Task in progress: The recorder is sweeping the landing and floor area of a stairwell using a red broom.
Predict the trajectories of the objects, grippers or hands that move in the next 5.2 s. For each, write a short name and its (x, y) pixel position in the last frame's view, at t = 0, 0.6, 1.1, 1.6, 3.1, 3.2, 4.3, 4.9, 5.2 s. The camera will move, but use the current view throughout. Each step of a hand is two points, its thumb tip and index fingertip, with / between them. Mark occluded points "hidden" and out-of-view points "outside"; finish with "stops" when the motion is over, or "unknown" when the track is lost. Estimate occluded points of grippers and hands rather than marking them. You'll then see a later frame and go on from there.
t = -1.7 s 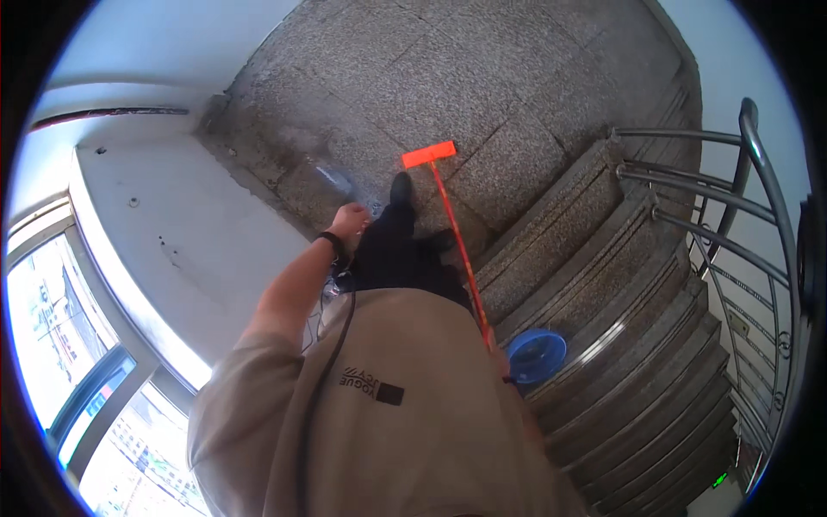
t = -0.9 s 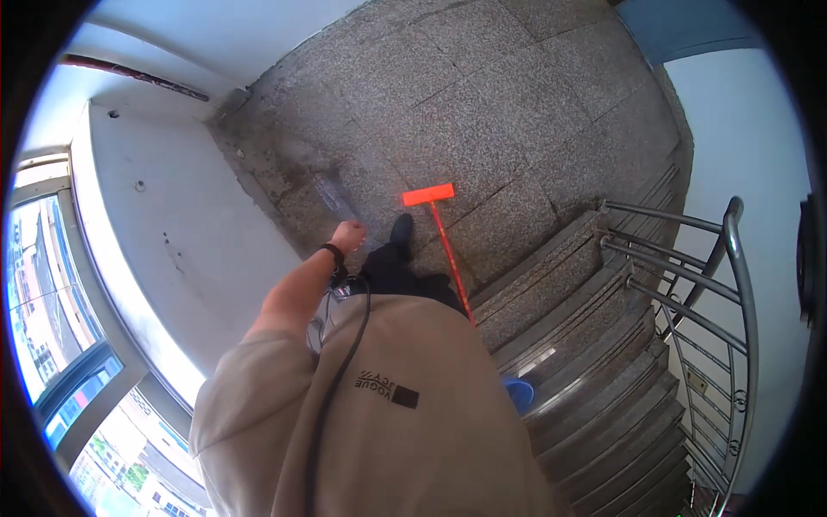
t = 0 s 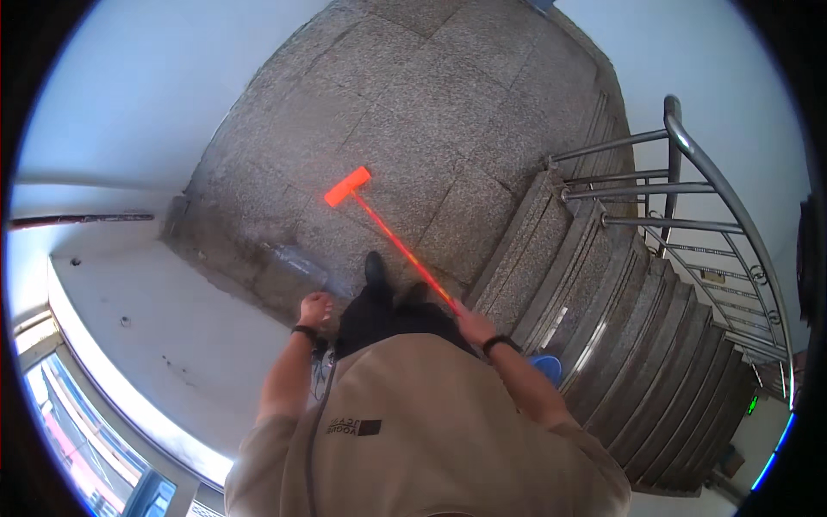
red broom: (390, 235) (411, 242) (455, 285) (463, 278) (463, 256) (461, 255) (330, 246) (281, 255) (270, 239)
blue plastic basin: (545, 371) (545, 371) (545, 371) (545, 371) (539, 380) (536, 380) (457, 234) (318, 138) (289, 117)
left hand: (326, 296)/(328, 296) (337, 277)/(339, 276) (369, 303)/(369, 304) (390, 289)/(389, 287) (433, 309)/(426, 313) (432, 308)/(423, 314) (332, 316)/(333, 323) (321, 324)/(323, 322) (319, 306)/(314, 300)
right hand: (459, 319)/(458, 299) (463, 317)/(461, 300) (501, 363)/(500, 347) (477, 344)/(473, 335) (512, 389)/(503, 383) (507, 385)/(498, 381) (490, 245)/(493, 240) (347, 120)/(348, 112) (306, 97)/(312, 90)

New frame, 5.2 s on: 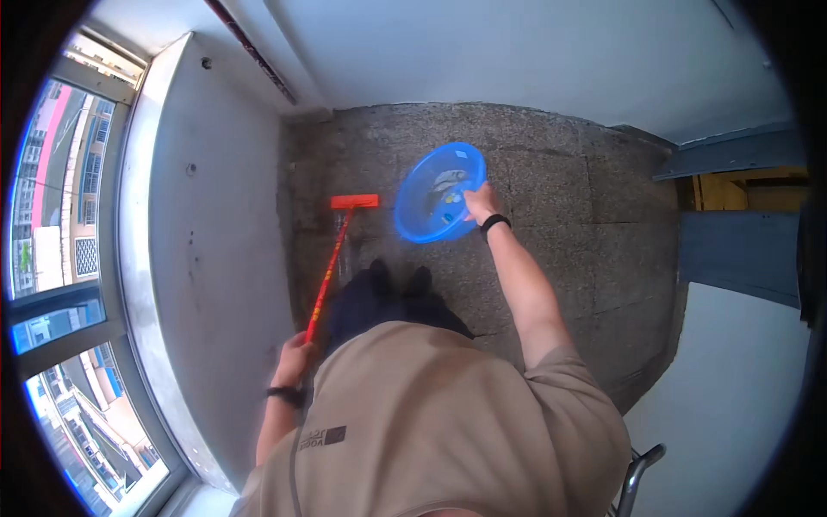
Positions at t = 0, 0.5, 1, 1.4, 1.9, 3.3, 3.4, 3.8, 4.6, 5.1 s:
red broom: (332, 261) (322, 214) (324, 208) (329, 198) (335, 172) (474, 169) (474, 168) (470, 171) (463, 171) (480, 174)
blue plastic basin: (439, 193) (443, 124) (466, 126) (450, 112) (535, 200) (566, 303) (581, 285) (571, 239) (607, 172) (554, 281)
left hand: (315, 345)/(316, 333) (305, 298)/(305, 285) (311, 299)/(312, 288) (320, 282)/(320, 270) (293, 245)/(303, 220) (413, 179)/(417, 169) (414, 181)/(419, 171) (410, 197)/(416, 184) (400, 217)/(410, 200) (418, 203)/(428, 190)
right hand: (467, 191)/(475, 188) (477, 138)/(479, 139) (496, 134)/(498, 135) (485, 130)/(486, 132) (558, 219)/(561, 219) (569, 325)/(569, 327) (581, 310)/(582, 311) (572, 266)/(571, 268) (609, 192)/(610, 196) (566, 302)/(565, 302)

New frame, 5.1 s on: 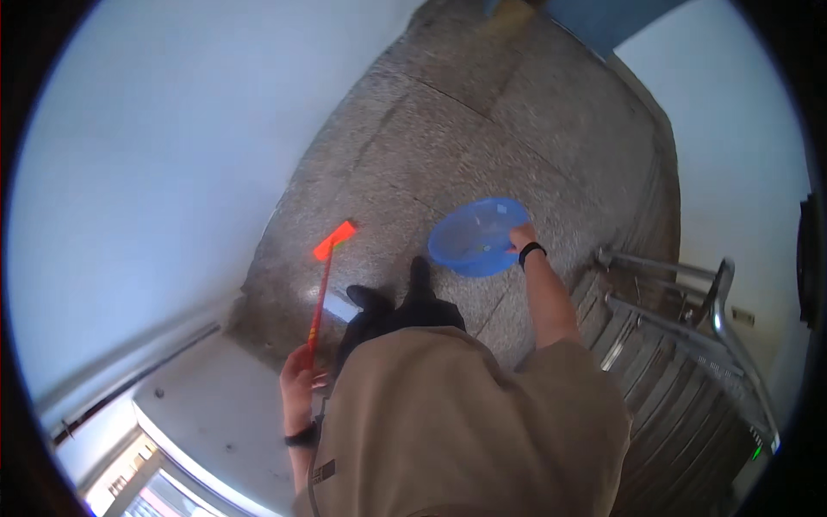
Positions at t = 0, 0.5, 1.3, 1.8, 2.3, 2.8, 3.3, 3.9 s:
red broom: (323, 288) (354, 281) (473, 355) (522, 388) (541, 384) (540, 383) (535, 395) (508, 384)
blue plastic basin: (479, 237) (525, 325) (526, 410) (542, 440) (552, 445) (562, 441) (567, 447) (567, 447)
left hand: (313, 370)/(311, 347) (312, 329)/(318, 325) (425, 367)/(423, 366) (497, 399)/(490, 397) (534, 422)/(529, 413) (521, 428)/(514, 422) (523, 445)/(524, 435) (522, 454)/(526, 447)
right hand: (512, 228)/(513, 225) (548, 322)/(555, 319) (530, 435)/(533, 437) (523, 455)/(520, 453) (531, 451)/(530, 449) (545, 446)/(539, 443) (531, 423)/(524, 416) (517, 421)/(519, 403)

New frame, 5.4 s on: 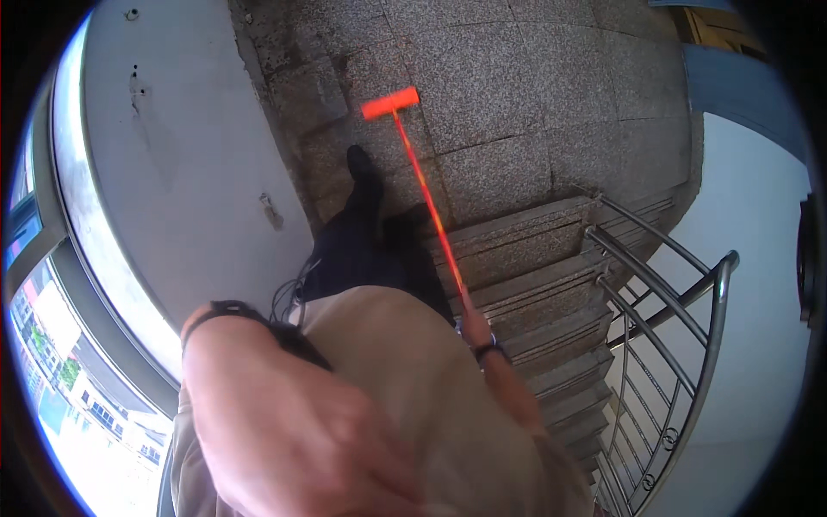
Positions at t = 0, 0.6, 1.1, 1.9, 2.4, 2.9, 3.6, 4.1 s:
red broom: (421, 184) (370, 117) (424, 186) (446, 165) (427, 252) (372, 168) (435, 219) (434, 192)
left hand: outside (118, 495)/(128, 470) outside outside (361, 262)/(367, 243) (402, 237)/(402, 234) (442, 315)/(440, 304) (436, 267)/(441, 251)
right hand: (465, 312)/(467, 288) (432, 214)/(429, 189) (470, 299)/(473, 278) (461, 263)/(465, 243) (458, 361)/(463, 340) (414, 247)/(411, 229) (448, 324)/(455, 304) (444, 295)/(449, 268)

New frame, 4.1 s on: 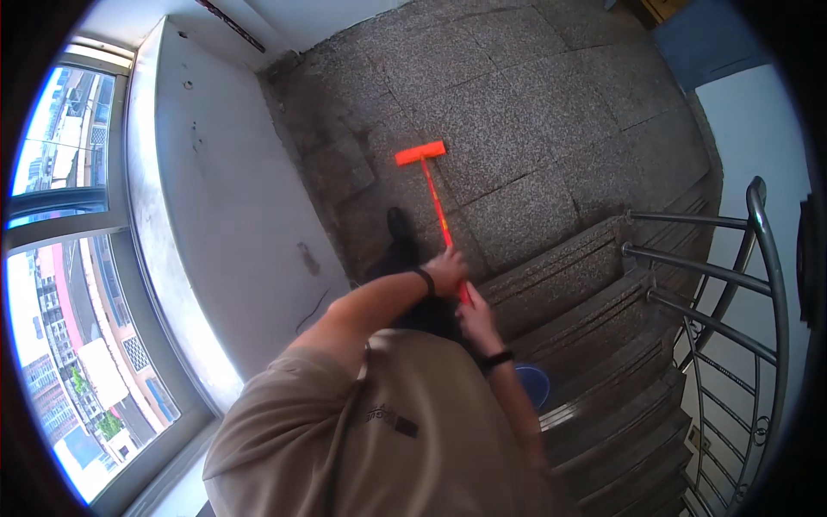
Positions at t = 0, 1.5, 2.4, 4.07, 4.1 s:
red broom: (439, 213) (361, 147) (358, 142) (391, 164) (393, 170)
left hand: (457, 290)/(460, 275) (403, 216)/(405, 208) (397, 209)/(400, 204) (386, 224)/(390, 220) (389, 235)/(393, 231)
right hand: (462, 309)/(466, 283) (397, 217)/(397, 188) (388, 206)/(390, 178) (383, 242)/(392, 223) (386, 254)/(396, 234)

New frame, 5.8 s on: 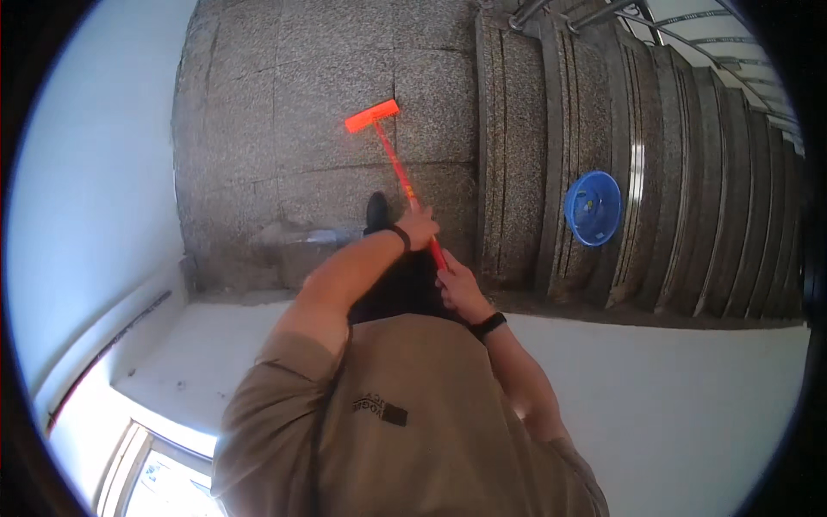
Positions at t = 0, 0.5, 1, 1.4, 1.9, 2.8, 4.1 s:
red broom: (401, 176) (454, 246) (483, 167) (502, 175) (499, 183) (486, 158) (437, 108)
left hand: (427, 241)/(430, 233) (456, 327)/(460, 317) (478, 247)/(484, 233) (504, 265)/(508, 249) (499, 256)/(502, 247) (493, 243)/(496, 236) (461, 175)/(461, 172)
right hand: (441, 272)/(442, 251) (470, 357)/(474, 341) (491, 262)/(492, 247) (521, 278)/(520, 258) (523, 284)/(524, 263) (516, 271)/(520, 248) (488, 209)/(492, 182)

